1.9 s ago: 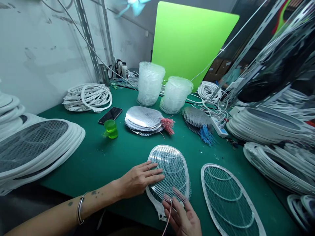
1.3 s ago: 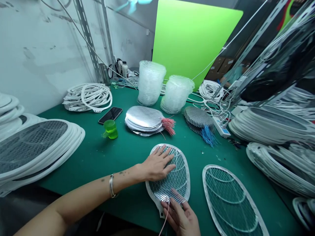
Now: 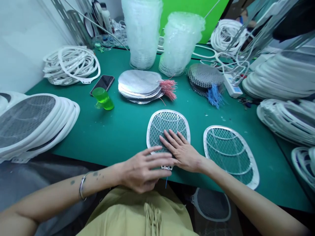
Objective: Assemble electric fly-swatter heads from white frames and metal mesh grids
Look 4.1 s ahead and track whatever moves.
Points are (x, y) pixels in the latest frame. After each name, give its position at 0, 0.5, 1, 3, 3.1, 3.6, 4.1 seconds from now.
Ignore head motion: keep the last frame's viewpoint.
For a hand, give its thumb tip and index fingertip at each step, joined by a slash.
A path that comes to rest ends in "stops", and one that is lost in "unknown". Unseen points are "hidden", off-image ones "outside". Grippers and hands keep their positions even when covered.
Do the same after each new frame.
white swatter frame with mesh and ribs: (230, 156) (230, 156) (230, 156) (214, 131) (213, 130) (169, 142) (170, 138)
left hand: (160, 176)/(173, 170) (163, 184)/(170, 181) (168, 181)/(173, 179) (177, 122)/(178, 116) (176, 120)/(177, 114) (152, 122)/(152, 122) (150, 120)/(151, 125)

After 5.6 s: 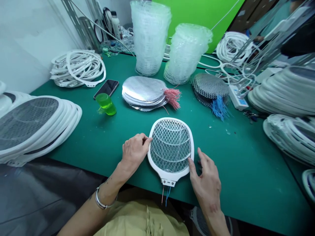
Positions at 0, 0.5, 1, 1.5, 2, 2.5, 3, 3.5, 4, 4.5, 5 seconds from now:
small green bottle: (106, 104) (106, 104) (106, 104) (106, 104) (106, 104) (135, 131) (160, 172) (146, 145) (154, 113) (183, 114) (197, 130)
left hand: (150, 138)/(147, 142) (150, 139)/(146, 144) (150, 142)/(149, 133) (156, 165)/(155, 132) (143, 146)/(143, 122) (139, 140)/(134, 118) (161, 183)/(167, 159) (152, 154)/(151, 135) (164, 119)/(160, 102) (191, 121)/(193, 104) (203, 140)/(211, 122)
right hand: (191, 158)/(198, 149) (188, 162)/(194, 150) (180, 168)/(190, 148) (175, 173)/(187, 147) (173, 172)/(188, 146) (171, 173)/(187, 145) (171, 173)/(187, 146) (170, 172)/(187, 145) (170, 173)/(187, 146) (171, 175)/(186, 147) (170, 177)/(186, 148)

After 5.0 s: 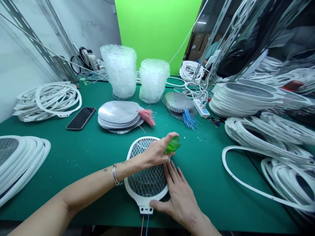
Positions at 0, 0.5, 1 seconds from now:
small green bottle: (172, 144) (164, 182) (168, 188)
left hand: (175, 154)/(178, 136) (169, 198)/(172, 169) (170, 209)/(176, 182)
right hand: (152, 201)/(165, 163) (173, 174)/(161, 162) (171, 172)/(164, 158)

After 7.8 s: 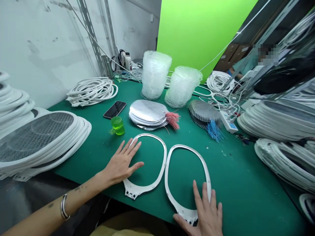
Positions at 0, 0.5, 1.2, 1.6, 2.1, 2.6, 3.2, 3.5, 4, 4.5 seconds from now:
white oval swatter frame: (145, 164) (132, 163) (131, 159) stops
white oval swatter frame: (188, 182) (181, 178) (180, 170) stops
diamond metal mesh with blue wire: hidden hidden hidden (206, 107) (206, 108) (206, 105) (194, 150) (185, 170) (182, 172) (180, 169)
left hand: (140, 161)/(140, 140) (157, 173)/(162, 155) (163, 168)/(170, 153) (163, 163)/(168, 150) (162, 158)/(165, 153) unknown
right hand: (179, 206)/(194, 182) (172, 202)/(188, 178) (192, 178)/(193, 164) (214, 121)/(218, 124) (219, 110)/(218, 114) (222, 107)/(220, 108) (213, 167)/(200, 160) (187, 183)/(187, 174) (181, 183)/(182, 179) (179, 180)/(178, 180)

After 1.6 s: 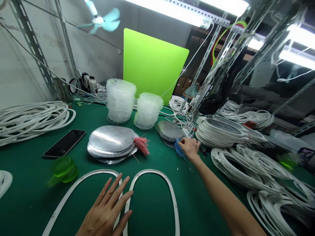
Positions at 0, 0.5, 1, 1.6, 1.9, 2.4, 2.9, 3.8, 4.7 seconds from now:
diamond metal mesh with blue wire: (170, 128) (170, 129) (169, 127) (163, 181) (157, 213) (154, 214) (151, 213) (152, 209) (151, 214)
left hand: (129, 212)/(135, 189) (129, 203)/(132, 193) unknown
right hand: (178, 141)/(181, 143) (180, 131)/(179, 133) (181, 128)/(180, 129) (181, 199)/(170, 190) (158, 233)/(160, 213) (152, 234)/(157, 221) (151, 230)/(153, 224) outside outside/(140, 208)

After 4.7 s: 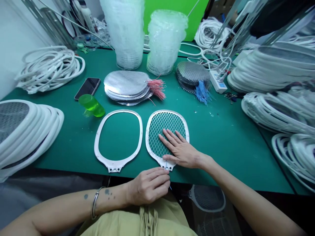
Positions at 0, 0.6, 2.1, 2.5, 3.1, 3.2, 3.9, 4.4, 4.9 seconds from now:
clear ribbed plastic spacer: hidden hidden hidden (162, 8) outside (171, 23) (176, 135) (174, 133) (172, 134)
left hand: (166, 187)/(171, 186) (167, 183)/(175, 185) (163, 147)/(167, 135) (164, 129)/(169, 119) (163, 135)/(169, 124) (159, 145)/(168, 134) (157, 110)/(159, 109) (166, 108)/(167, 110) (166, 109)/(167, 111)
right hand: (162, 157)/(158, 136) (165, 163)/(160, 135) (171, 148)/(163, 133) (167, 16)/(171, 15) (177, 5)/(175, 9) (177, 44)/(175, 48) (180, 153)/(174, 153) (177, 146)/(172, 148) (176, 146)/(171, 147)

